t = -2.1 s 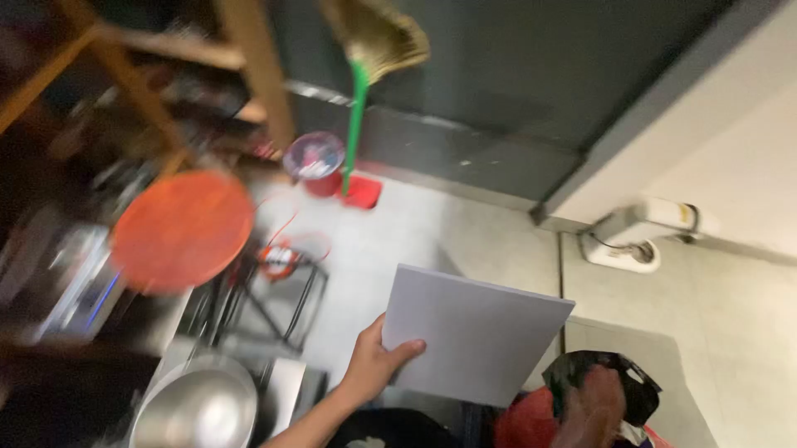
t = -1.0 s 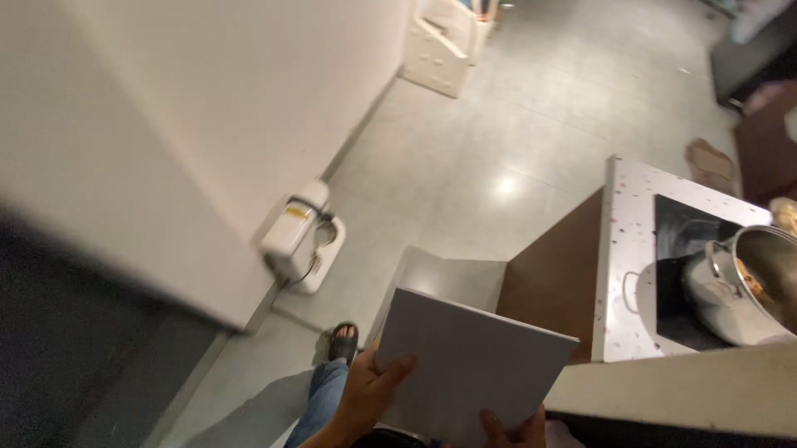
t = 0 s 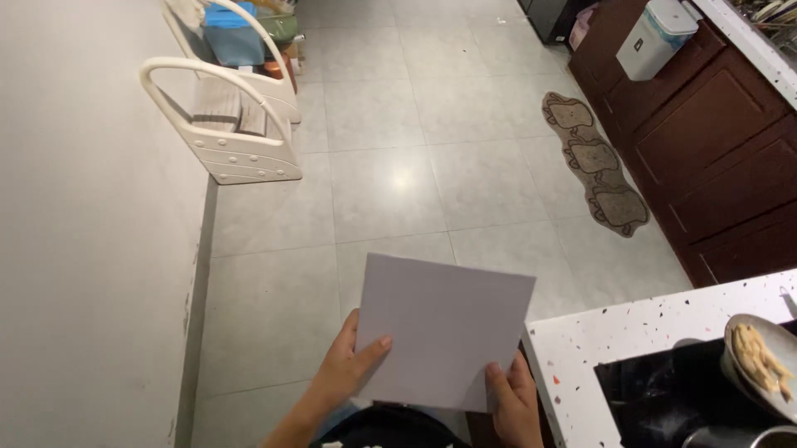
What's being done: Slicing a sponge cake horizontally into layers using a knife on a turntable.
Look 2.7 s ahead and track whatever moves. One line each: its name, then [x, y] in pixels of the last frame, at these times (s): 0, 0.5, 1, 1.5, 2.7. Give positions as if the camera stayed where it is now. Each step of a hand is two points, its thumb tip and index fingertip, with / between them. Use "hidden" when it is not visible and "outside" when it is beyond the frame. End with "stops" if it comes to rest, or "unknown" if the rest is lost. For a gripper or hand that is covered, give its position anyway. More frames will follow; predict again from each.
white square cake board: [442, 332] [411, 106] [506, 44] outside outside
left hand: [386, 343]/[383, 312] [368, 132]/[369, 143] [470, 38]/[472, 51] outside/[529, 5] outside
right hand: [492, 370]/[488, 344] [446, 112]/[444, 105] [523, 62]/[527, 67] [583, 11]/[584, 18] [745, 35]/[751, 45]

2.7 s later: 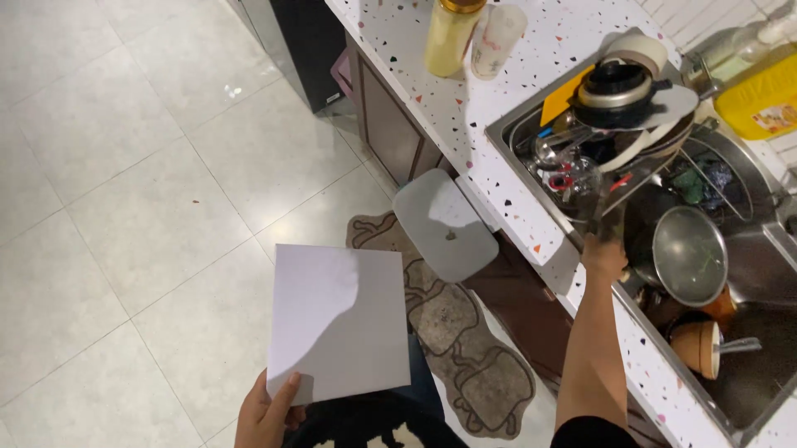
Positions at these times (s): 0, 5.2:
white square cake board: [339, 322] outside
left hand: [292, 379]/[295, 369] outside
right hand: [589, 238]/[605, 247] outside

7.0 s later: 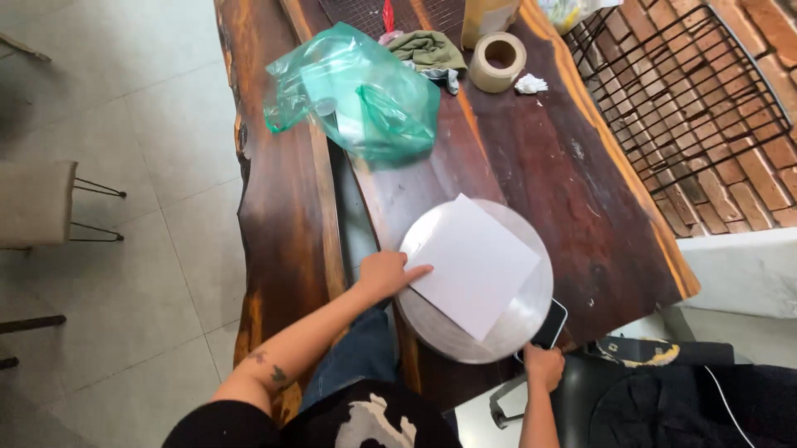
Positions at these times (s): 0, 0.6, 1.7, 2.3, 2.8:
white square cake board: [471, 265] [474, 250] [530, 391] hidden hidden
smartphone in light case: [547, 329] [546, 307] [590, 447] hidden hidden
left hand: [427, 264]/[394, 269] [419, 252]/[399, 249] outside outside outside
right hand: [526, 337]/[545, 352] [537, 352]/[537, 356] outside outside outside

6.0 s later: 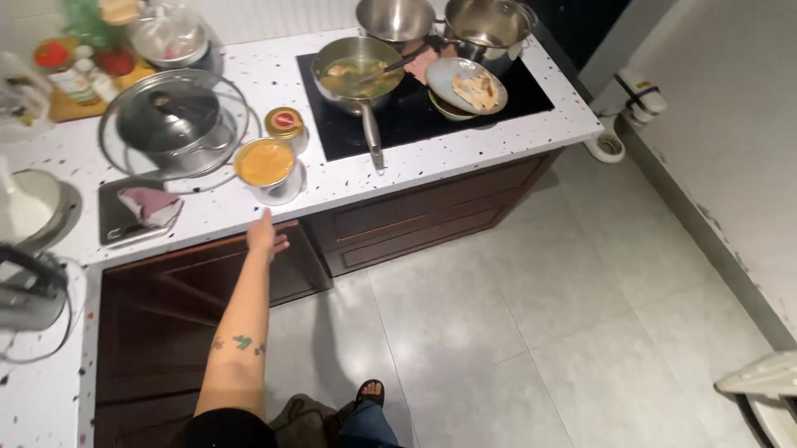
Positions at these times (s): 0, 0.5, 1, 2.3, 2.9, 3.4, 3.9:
round metal pan with sponge cake: [268, 169] [261, 170] [453, 391] outside hidden hidden hidden
clear plastic wrap: [267, 162] [262, 167] [455, 392] hidden hidden hidden hidden
left hand: [268, 208]/[265, 219] [255, 184]/[248, 188] [428, 396]/[430, 391] outside unknown

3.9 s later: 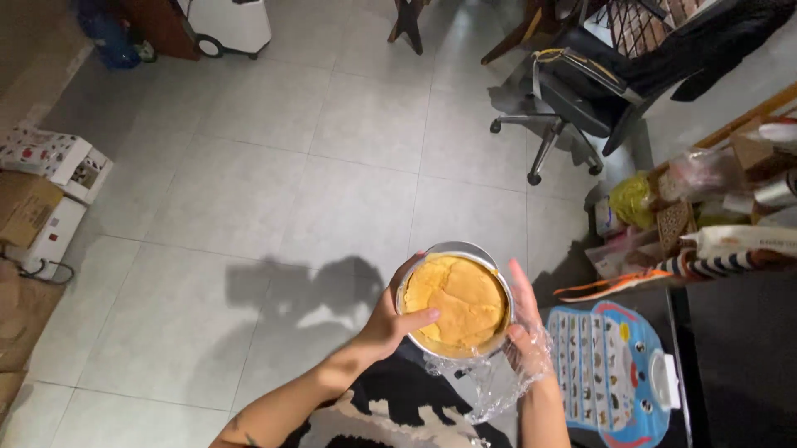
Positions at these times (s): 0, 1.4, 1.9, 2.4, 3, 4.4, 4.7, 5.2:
round metal pan with sponge cake: [455, 302] outside outside outside outside outside outside outside
clear plastic wrap: [501, 377] outside outside outside outside stops
left hand: [432, 316]/[424, 257] outside outside outside outside outside outside outside
right hand: [510, 332]/[510, 265] outside outside outside outside outside outside outside

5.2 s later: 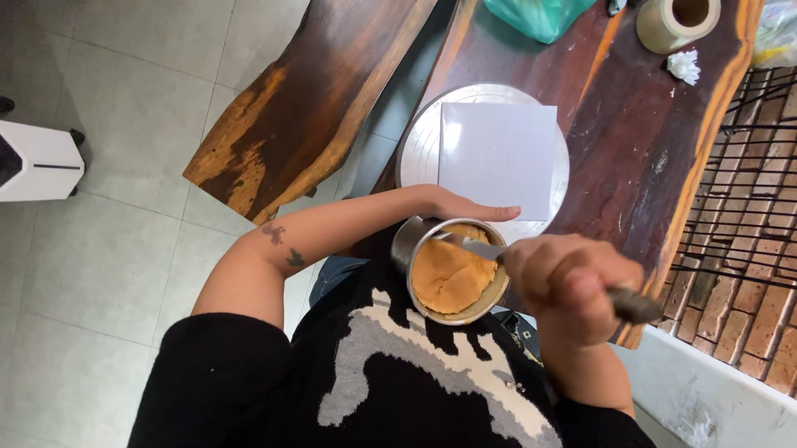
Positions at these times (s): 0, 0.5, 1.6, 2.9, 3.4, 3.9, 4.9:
long knife with dark handle: [488, 250] [459, 324] [572, 301] [525, 269] [552, 296] [675, 330] [556, 181]
round metal pan with sponge cake: [455, 270] [440, 257] [437, 264] [446, 274] [436, 271] [495, 150] [511, 158]
left hand: [510, 213]/[504, 197] [470, 201]/[453, 191] [458, 207]/[447, 192] [487, 210]/[467, 220] [457, 224]/[455, 209] [476, 204]/[536, 132] [500, 211]/[468, 124]
right hand: [572, 282]/[568, 311] [537, 428]/[526, 403] [746, 428]/[744, 444] [582, 304]/[561, 319] [741, 425]/[710, 421] outside/[785, 370] [536, 164]/[550, 152]

